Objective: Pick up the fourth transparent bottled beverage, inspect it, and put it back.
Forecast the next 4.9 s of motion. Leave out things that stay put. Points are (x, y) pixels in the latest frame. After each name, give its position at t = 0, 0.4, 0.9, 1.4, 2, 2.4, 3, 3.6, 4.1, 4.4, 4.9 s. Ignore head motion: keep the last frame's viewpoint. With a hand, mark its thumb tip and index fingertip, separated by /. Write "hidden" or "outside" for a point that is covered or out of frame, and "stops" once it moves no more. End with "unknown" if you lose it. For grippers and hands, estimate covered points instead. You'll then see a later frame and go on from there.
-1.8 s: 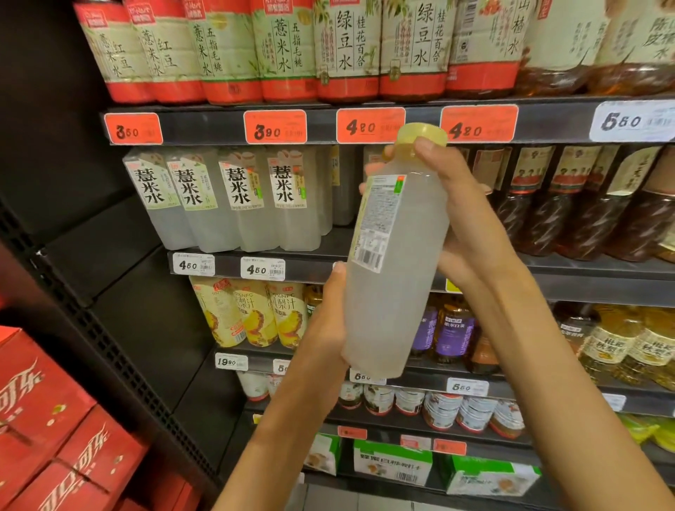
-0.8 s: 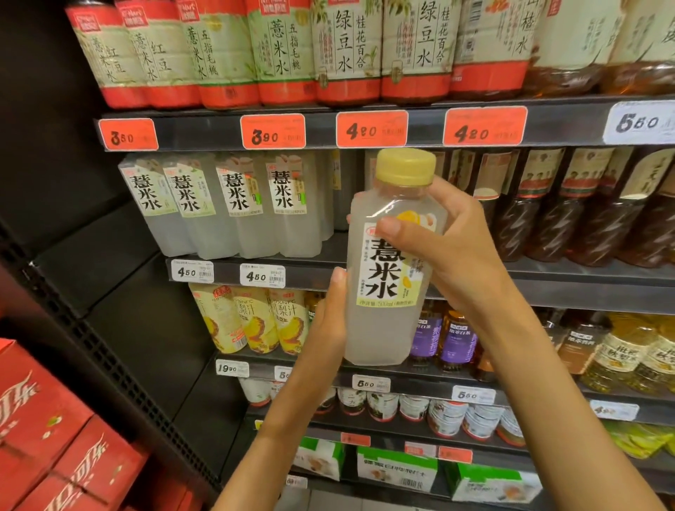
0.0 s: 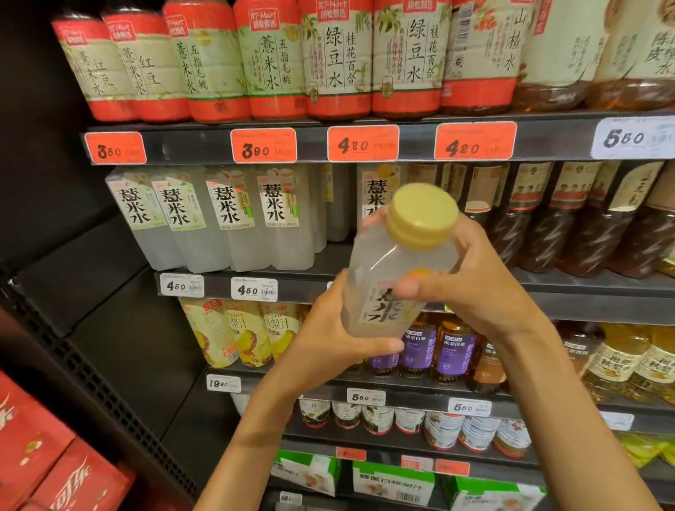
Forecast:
clear bottle with yellow cap: (395, 269) (385, 289) (371, 304) (361, 294) (369, 284) (369, 302) (333, 259) (316, 221) (321, 218) stops
left hand: (400, 346)/(385, 278) (388, 325)/(385, 294) (359, 299)/(393, 313) (328, 290)/(391, 307) (407, 350)/(361, 290) (387, 354)/(389, 312) (346, 291)/(332, 269) (325, 251)/(299, 225) (329, 256)/(299, 229) (334, 255)/(300, 230) (333, 250)/(301, 221)
right hand: (387, 291)/(375, 213) (386, 208)/(369, 207) (381, 224)/(355, 229) (384, 197)/(357, 205) (356, 213)/(380, 202) (371, 199)/(352, 210) (317, 213)/(336, 189) (321, 182)/(334, 197) (306, 202)/(338, 179) (308, 202)/(336, 183) (310, 203)/(341, 187)

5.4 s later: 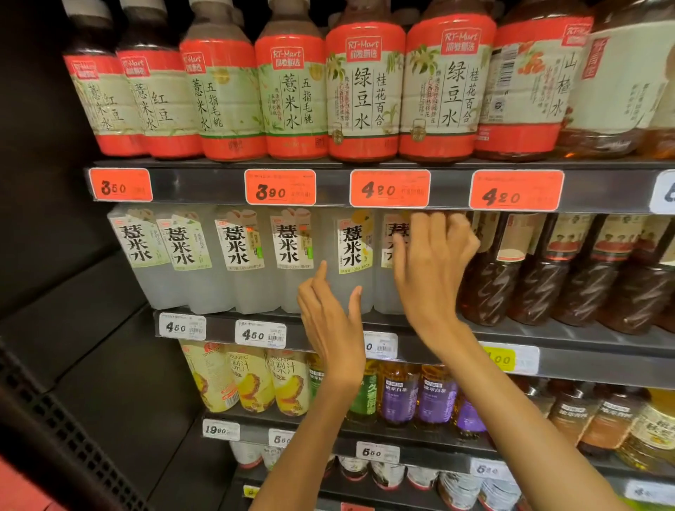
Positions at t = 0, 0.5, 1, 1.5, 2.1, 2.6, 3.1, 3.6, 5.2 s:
clear bottle with yellow cap: (392, 261) (412, 264) (426, 272) (438, 299) (473, 464) outside outside (483, 485) hidden
left hand: (357, 284)/(321, 262) (407, 314)/(366, 280) (413, 314)/(368, 283) (438, 341)/(374, 294) (432, 444)/(422, 387) (374, 376)/(443, 433) (361, 379)/(446, 401) (383, 383)/(426, 392) unknown
right hand: (404, 237)/(415, 233) (392, 225)/(420, 248) (392, 229)/(416, 229) (421, 234)/(427, 227) (446, 264)/(373, 257) (441, 268)/(373, 253) (426, 254)/(383, 258) (428, 263)/(420, 260) unknown

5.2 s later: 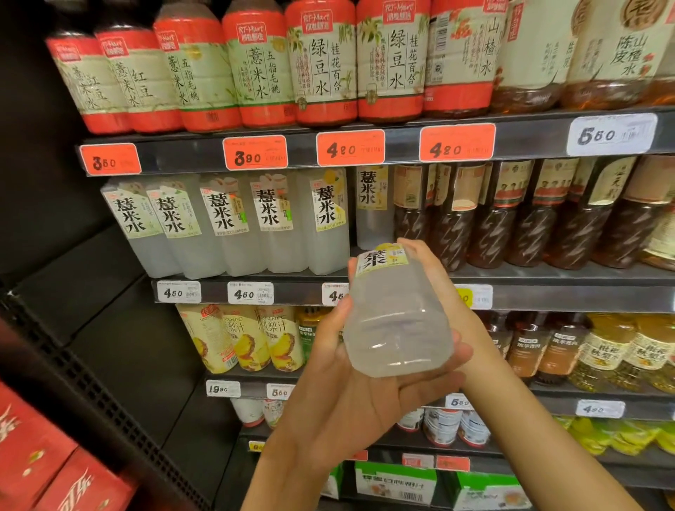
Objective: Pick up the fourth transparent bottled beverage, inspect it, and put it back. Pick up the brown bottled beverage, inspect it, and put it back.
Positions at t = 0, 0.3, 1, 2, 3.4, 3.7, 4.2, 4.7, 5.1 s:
clear bottle with yellow cap: hidden (393, 299) (380, 307) (373, 286) (379, 272) (381, 250) (373, 228) (373, 221) (371, 218)

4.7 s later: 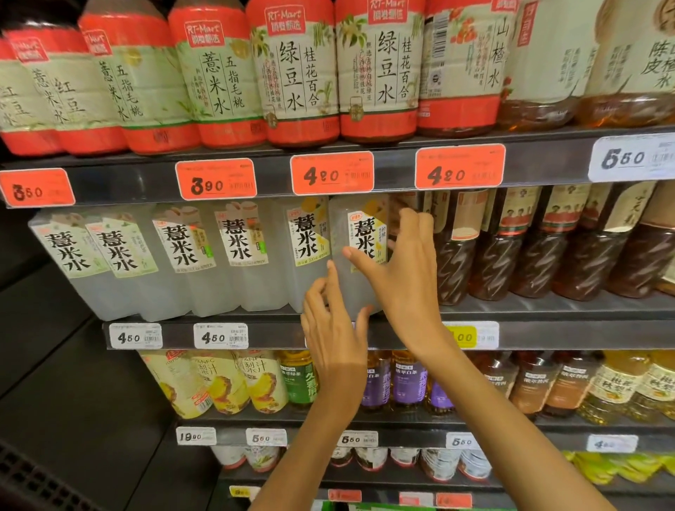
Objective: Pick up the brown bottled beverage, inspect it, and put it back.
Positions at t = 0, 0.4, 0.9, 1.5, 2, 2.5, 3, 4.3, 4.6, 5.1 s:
brown drink bottle with white cap: (402, 205) (402, 205) (402, 205) (411, 254) (411, 271) (414, 294) (440, 353) outside outside outside
left hand: (362, 308)/(326, 261) (360, 300)/(321, 257) (376, 324)/(372, 272) (390, 316)/(382, 277) (431, 321)/(378, 279) (433, 357)/(389, 314) (449, 387)/(429, 351) (556, 332)/(667, 404) (534, 341)/(575, 362) (523, 354)/(621, 419)
right hand: (345, 245)/(385, 221) (360, 243)/(388, 223) (407, 206)/(417, 215) (397, 204)/(428, 215) (398, 191)/(425, 201) (392, 221)/(413, 223) (413, 253)/(408, 251) (600, 197)/(547, 228) (580, 197)/(552, 225) (563, 221)/(533, 237)

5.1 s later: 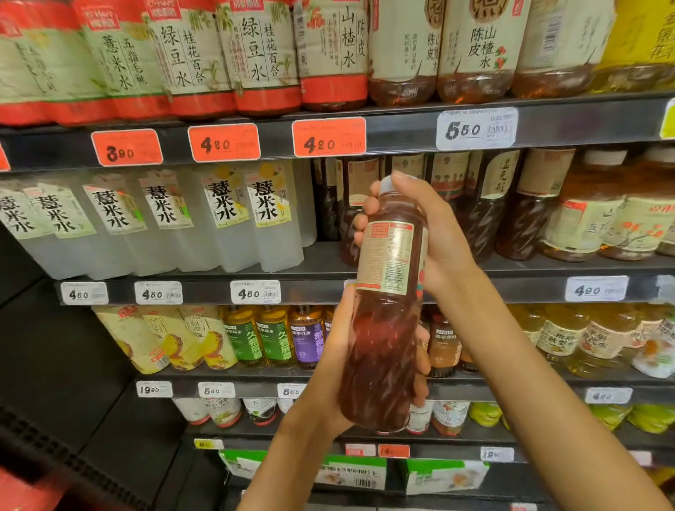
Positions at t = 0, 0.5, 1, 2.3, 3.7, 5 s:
brown drink bottle with white cap: (386, 306) (374, 306) (357, 295) (366, 286) (365, 286) (374, 294)
left hand: (363, 289)/(432, 338) (362, 280)/(436, 331) (333, 278)/(401, 317) (367, 358)/(394, 310) (393, 378)/(375, 306) (353, 281)/(414, 338)
right hand: (381, 178)/(367, 193) (373, 165)/(331, 191) (352, 168)/(334, 187) (380, 152)/(377, 172) (353, 235)/(326, 212) (394, 159)/(355, 180)

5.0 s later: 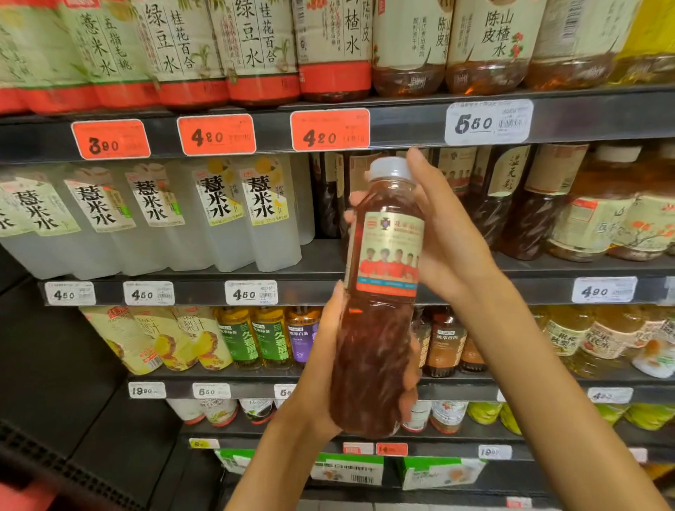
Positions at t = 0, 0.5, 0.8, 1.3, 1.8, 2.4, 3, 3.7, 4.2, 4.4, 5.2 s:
brown drink bottle with white cap: (379, 300) (371, 297) (337, 290) (322, 250) (321, 217) (306, 214) (311, 206) (316, 206) stops
brown drink bottle with white cap: (360, 177) (360, 177) (360, 177) (360, 177) (360, 177) (360, 177) (341, 194) (348, 202) (346, 221) (355, 236) (399, 326)
left hand: (356, 285)/(421, 347) (404, 335)/(384, 307) (344, 297)/(372, 300) (343, 278)/(317, 243) (343, 253)/(304, 210) (329, 246)/(283, 206) (339, 230)/(279, 200) (329, 231)/(295, 209) (378, 272)/(321, 241) (388, 298)/(352, 261) (393, 333)/(406, 323)
right hand: (403, 155)/(359, 177) (372, 164)/(354, 197) (340, 212)/(330, 188) (318, 188)/(330, 181) (355, 196)/(366, 174) (341, 189)/(367, 197) (340, 176)/(368, 175) (340, 181)/(373, 171) (345, 189)/(370, 182) (352, 212)/(379, 175) (396, 170)/(380, 183)

